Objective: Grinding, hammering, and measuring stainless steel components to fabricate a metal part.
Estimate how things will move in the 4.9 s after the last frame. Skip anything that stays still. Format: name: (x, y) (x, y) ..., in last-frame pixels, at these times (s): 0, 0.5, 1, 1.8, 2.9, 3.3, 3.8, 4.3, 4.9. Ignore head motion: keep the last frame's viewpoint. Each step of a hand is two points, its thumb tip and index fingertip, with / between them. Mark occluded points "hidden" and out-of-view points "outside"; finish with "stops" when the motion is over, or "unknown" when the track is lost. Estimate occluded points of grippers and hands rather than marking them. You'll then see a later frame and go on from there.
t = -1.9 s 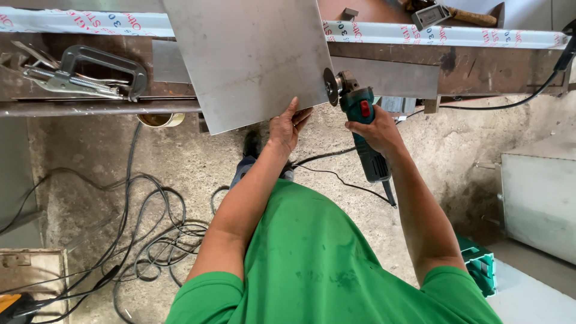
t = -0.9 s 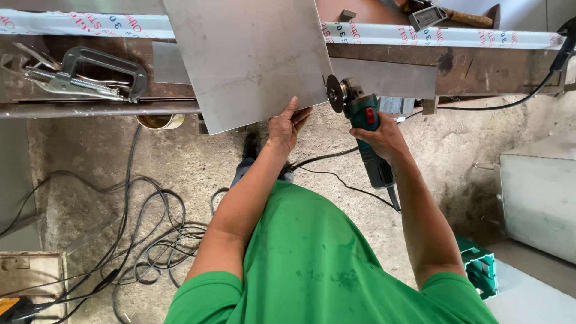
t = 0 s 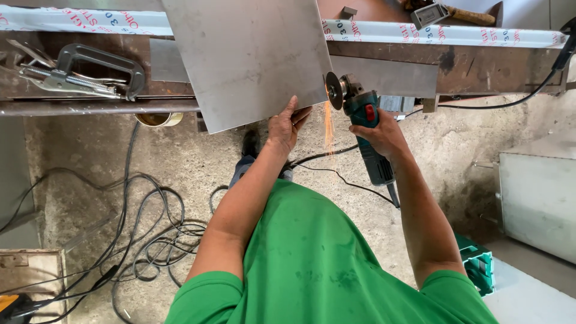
teal angle grinder: (366, 127) (367, 127) (367, 126) (366, 125) (367, 124) (366, 123) (371, 123) (380, 139) (363, 128)
flanged stainless steel panel: (249, 53) (249, 53) (250, 53) (250, 54) (251, 53) (251, 53) (259, 55) (245, 49) (252, 26)
left hand: (294, 98)/(298, 99) (294, 98)/(297, 99) (295, 99)/(298, 99) (296, 97)/(297, 96) (297, 99)/(300, 97) (297, 98)/(301, 99) (299, 99)/(301, 98) (290, 98)/(292, 100) (301, 122)/(300, 130)
right hand: (351, 131)/(361, 118) (350, 130)/(362, 119) (350, 129)/(362, 118) (350, 129)/(362, 119) (351, 128)/(363, 117) (348, 126)/(361, 115) (357, 127)/(366, 115) (368, 142)/(374, 129) (352, 126)/(366, 122)

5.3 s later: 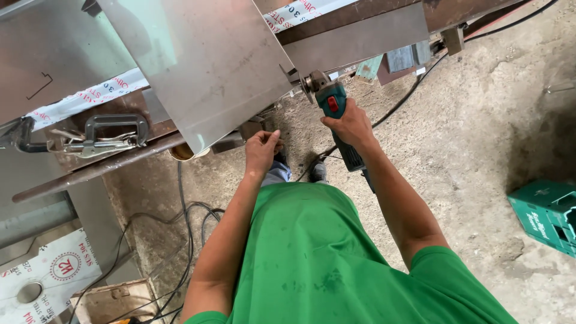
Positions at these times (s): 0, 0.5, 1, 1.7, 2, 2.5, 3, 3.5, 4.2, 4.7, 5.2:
teal angle grinder: (337, 117) (341, 133) (338, 131) (384, 149) (381, 148) (324, 143) (236, 136) (215, 132) (206, 136) (205, 135) (201, 140)
flanged stainless steel panel: (200, 58) (199, 59) (173, 41) (94, 50) (57, 54) (274, 81) (276, 79) (256, 86) (253, 87) (253, 87) (263, 84)
left hand: (277, 131)/(278, 138) (246, 109)/(247, 85) (204, 67)/(201, 67) unknown
right hand: (323, 121)/(343, 109) (328, 133)/(339, 126) (333, 134)/(330, 128) (378, 148)/(377, 145) (378, 151)/(374, 146) (322, 145)/(316, 130) (223, 147)/(235, 123) (213, 147)/(217, 118) (205, 151)/(209, 119) (205, 152)/(210, 118) (202, 157)/(204, 121)

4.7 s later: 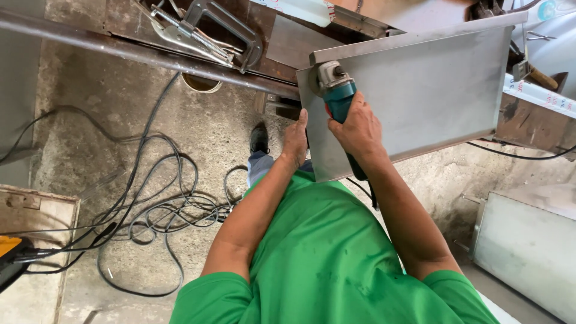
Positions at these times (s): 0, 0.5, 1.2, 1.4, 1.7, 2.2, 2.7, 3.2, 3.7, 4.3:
teal angle grinder: (341, 109) (335, 111) (325, 116) (325, 114) (375, 128) (383, 142) (467, 183) (489, 191) (488, 108) (489, 124)
flanged stainless steel panel: (409, 97) (410, 99) (415, 99) (420, 98) (420, 94) (419, 100) (403, 95) (374, 79) (332, 94) (333, 96)
left hand: (303, 111)/(319, 121) (303, 112)/(314, 123) (304, 114)/(319, 123) (307, 116)/(320, 118) (313, 111)/(328, 117) (312, 108)/(321, 118) (309, 76)/(310, 91) (285, 41)/(280, 64) (240, 60)/(241, 86) (243, 68)/(233, 68)
right hand: (330, 123)/(357, 97) (325, 126)/(352, 96) (313, 124)/(335, 111) (312, 121)/(333, 107) (368, 130)/(370, 113) (380, 133)/(377, 126) (465, 177)/(459, 167) (485, 184)/(487, 182) (479, 104)/(495, 104) (480, 120)/(491, 115)

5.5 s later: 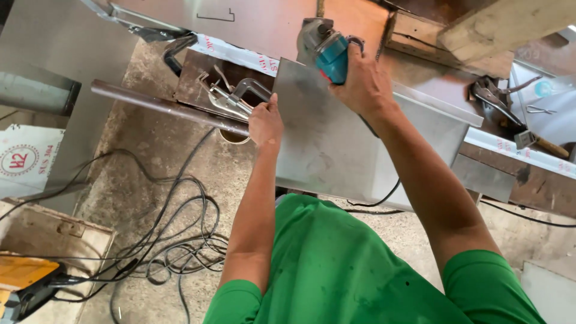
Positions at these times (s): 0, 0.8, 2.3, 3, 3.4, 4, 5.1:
teal angle grinder: (337, 67) (492, 249) (487, 223) (482, 218) (489, 234) (511, 217) (370, 115)
flanged stainless steel panel: (364, 142) (320, 121) (356, 134) (349, 133) (327, 107) (310, 107) (375, 104)
left hand: (275, 94)/(271, 111) (278, 40)/(255, 42) (425, 139)/(406, 132) (419, 144)/(397, 135) (421, 101)/(386, 98) (399, 109)/(377, 94) (362, 178)/(338, 155)
right hand: (332, 84)/(352, 48) (484, 240)/(493, 239) (489, 222)/(476, 210) (481, 215)/(471, 205) (495, 232)/(477, 223) (521, 228)/(497, 206) (368, 137)/(351, 131)

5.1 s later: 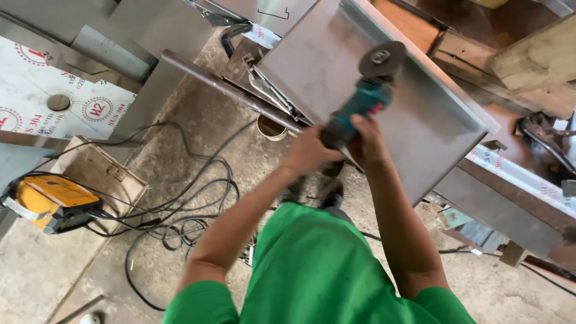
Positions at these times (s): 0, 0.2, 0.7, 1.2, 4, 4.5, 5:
teal angle grinder: (363, 99) (293, 40) outside (242, 16) hidden hidden hidden
flanged stainless steel panel: (369, 99) (369, 99) (369, 99) (369, 99) outside outside outside
yellow-handled hammer: (389, 47) (389, 47) (389, 47) (389, 47) (365, 61) (406, 109) (544, 274)
left hand: (342, 156)/(328, 135) (272, 94)/(261, 77) (232, 28)/(219, 13) (224, 39)/(211, 16) (359, 90)/(369, 67) unknown
right hand: (356, 118)/(344, 113) (331, 131)/(326, 122) (368, 167)/(374, 167) (407, 200)/(416, 206) outside outside outside

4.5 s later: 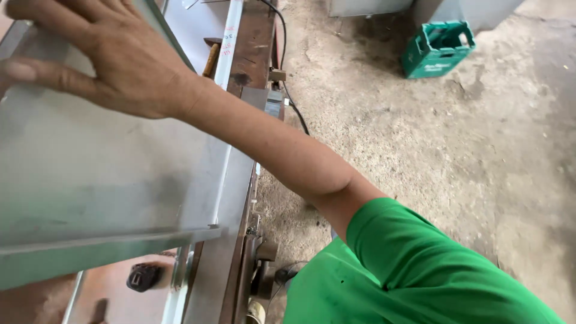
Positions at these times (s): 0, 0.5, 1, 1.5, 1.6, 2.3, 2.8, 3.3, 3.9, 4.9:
flanged stainless steel panel: (99, 153) (82, 280) (49, 278) (107, 264) (112, 271) (112, 280) (118, 285) (116, 280) (103, 268) (96, 252)
right hand: (47, 81)/(29, 12) outside/(31, 282) outside/(21, 198) outside outside outside outside outside outside outside

